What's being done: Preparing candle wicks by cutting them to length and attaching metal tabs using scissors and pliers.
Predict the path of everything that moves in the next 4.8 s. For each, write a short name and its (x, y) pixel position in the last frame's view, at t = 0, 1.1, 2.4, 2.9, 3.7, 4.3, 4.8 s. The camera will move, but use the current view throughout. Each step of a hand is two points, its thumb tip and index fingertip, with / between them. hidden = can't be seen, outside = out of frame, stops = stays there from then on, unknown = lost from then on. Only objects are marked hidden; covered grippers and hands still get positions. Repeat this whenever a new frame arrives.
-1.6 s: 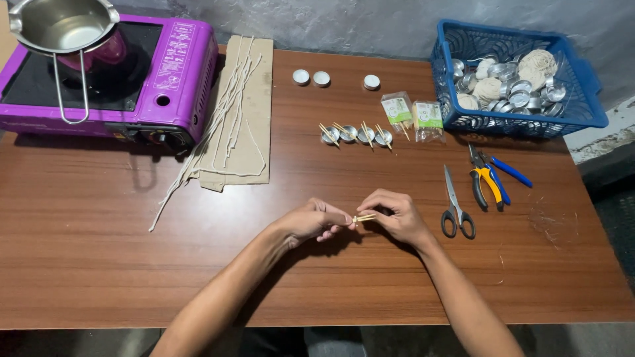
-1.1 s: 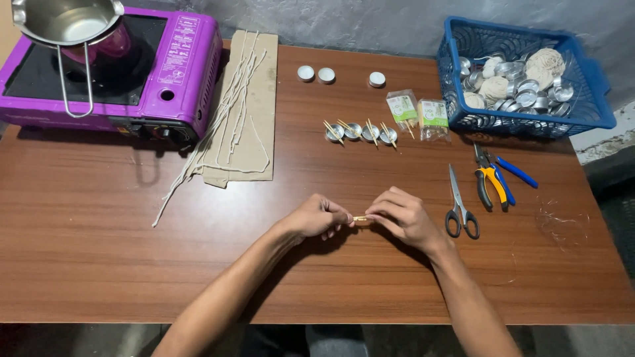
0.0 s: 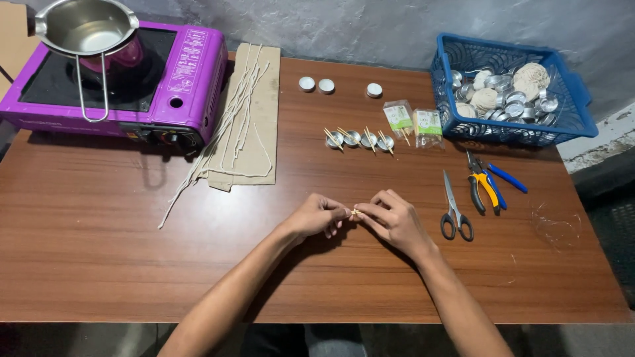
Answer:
left hand: (348, 213)/(353, 214) (343, 211)/(346, 206) (351, 216)/(356, 221) (348, 218)/(349, 231) (348, 214)/(351, 227) (351, 210)/(354, 217) (351, 210)/(355, 214)
right hand: (358, 214)/(357, 208) (364, 207)/(361, 204) (367, 214)/(361, 210) (366, 220)/(360, 216) (368, 219)/(369, 220) (391, 201)/(390, 199) (493, 191)/(499, 185)

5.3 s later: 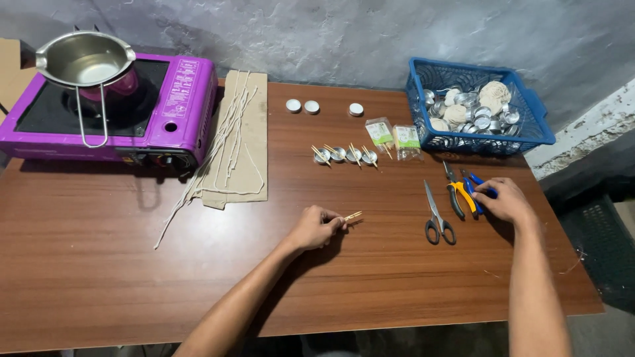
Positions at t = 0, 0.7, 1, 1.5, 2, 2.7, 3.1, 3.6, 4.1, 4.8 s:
blue-handled cutters: (478, 186) (510, 173) (380, 243) (357, 248) (358, 248) (359, 247) (360, 242) (366, 238) (396, 218) (493, 198)
right hand: (475, 195)/(477, 191) (515, 181)/(498, 192) (395, 235)/(387, 258) (370, 237)/(364, 256) (370, 235)/(363, 253) (370, 235)/(363, 252) (371, 235)/(363, 252) (374, 231)/(370, 248) (404, 206)/(397, 222) (484, 208)/(492, 212)

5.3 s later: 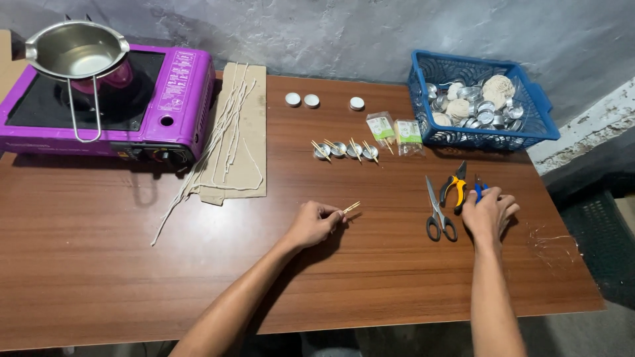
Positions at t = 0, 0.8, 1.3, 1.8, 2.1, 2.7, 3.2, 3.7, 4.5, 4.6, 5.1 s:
right hand: (471, 193)/(484, 198) (361, 207)/(355, 202) (354, 216)/(351, 212) (353, 221)/(353, 219) (354, 223)/(354, 220) (354, 218)/(351, 216) (350, 219)/(349, 215) (350, 217)/(349, 216) (354, 216)/(354, 210) (354, 216)/(354, 211) (353, 220)/(352, 215)

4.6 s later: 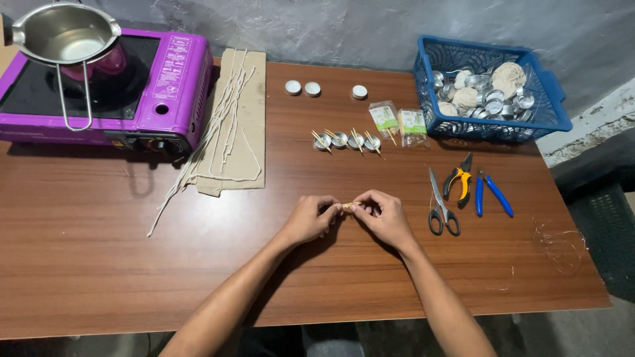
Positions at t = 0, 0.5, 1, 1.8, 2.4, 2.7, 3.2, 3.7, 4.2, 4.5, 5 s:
toothpick pair with wick: (347, 205) (347, 210) (347, 209) (354, 206) (352, 205) (351, 203) (350, 200) (348, 198) (336, 207) (322, 208) (328, 215)
yellow and black pliers: (460, 177) (460, 177) (460, 177) (460, 177) (460, 177) (460, 177) (460, 174) (491, 175) (392, 204) (374, 209) (368, 218)
left hand: (336, 207)/(341, 212) (340, 210)/(343, 217) (338, 210)/(342, 219) (336, 213)/(338, 211) (338, 208)/(338, 213) (339, 211)/(337, 212) (336, 209)/(333, 211) (330, 210)/(331, 209) (316, 213)/(319, 214) (301, 211)/(305, 213) (313, 218)/(312, 220)
right hand: (354, 208)/(354, 203) (353, 213)/(352, 208) (353, 211)/(349, 206) (359, 207)/(357, 208) (362, 208)/(361, 199) (467, 169)/(466, 172) (448, 181)/(461, 186) (503, 178)/(489, 182) (397, 209)/(383, 229) (367, 223)/(384, 219) (362, 231)/(379, 228)

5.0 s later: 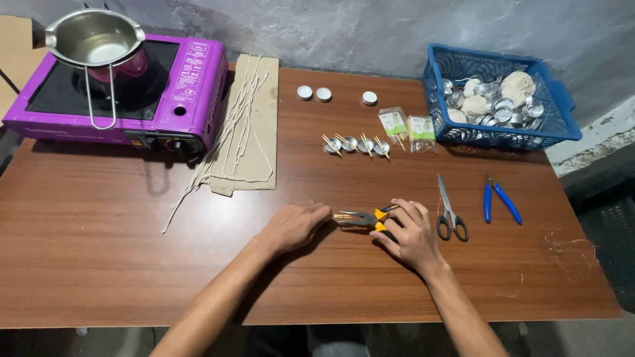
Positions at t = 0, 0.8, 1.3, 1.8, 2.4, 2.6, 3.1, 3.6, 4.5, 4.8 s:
toothpick pair with wick: (338, 216) (340, 217) (341, 218) (342, 219) (344, 222) (344, 222) (344, 223) (343, 226) (330, 191) (333, 188)
yellow and black pliers: (377, 220) (378, 222) (378, 223) (379, 224) (381, 226) (380, 226) (381, 227) (381, 228) (389, 217) (385, 212)
left hand: (324, 218)/(322, 221) (327, 220)/(323, 222) (327, 220)/(324, 223) (329, 220)/(326, 224) (330, 222)/(325, 226) (331, 222)/(326, 226) (331, 226)/(326, 227) (329, 228)/(328, 230) (322, 198)/(318, 209) (325, 196)/(325, 207)
right hand: (371, 233)/(388, 230) (371, 235)/(389, 234) (371, 235)/(395, 236) (372, 240)/(382, 211) (376, 235)/(383, 216) (376, 235)/(383, 216) (377, 233)/(385, 217) (378, 232)/(384, 219) (391, 231)/(387, 230) (385, 232)/(384, 233)

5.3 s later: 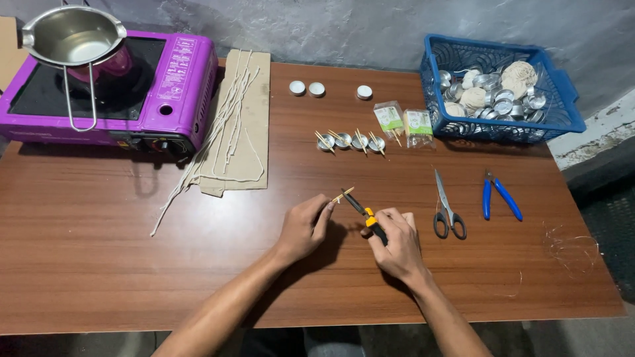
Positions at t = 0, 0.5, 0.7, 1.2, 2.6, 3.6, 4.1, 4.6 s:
right hand: (377, 235)/(372, 237) (374, 238)/(376, 234) (374, 242)/(369, 214) (368, 234)/(373, 232) (380, 239)/(378, 237) (375, 241)/(381, 239) (373, 237)/(371, 230) (381, 237)/(388, 225)

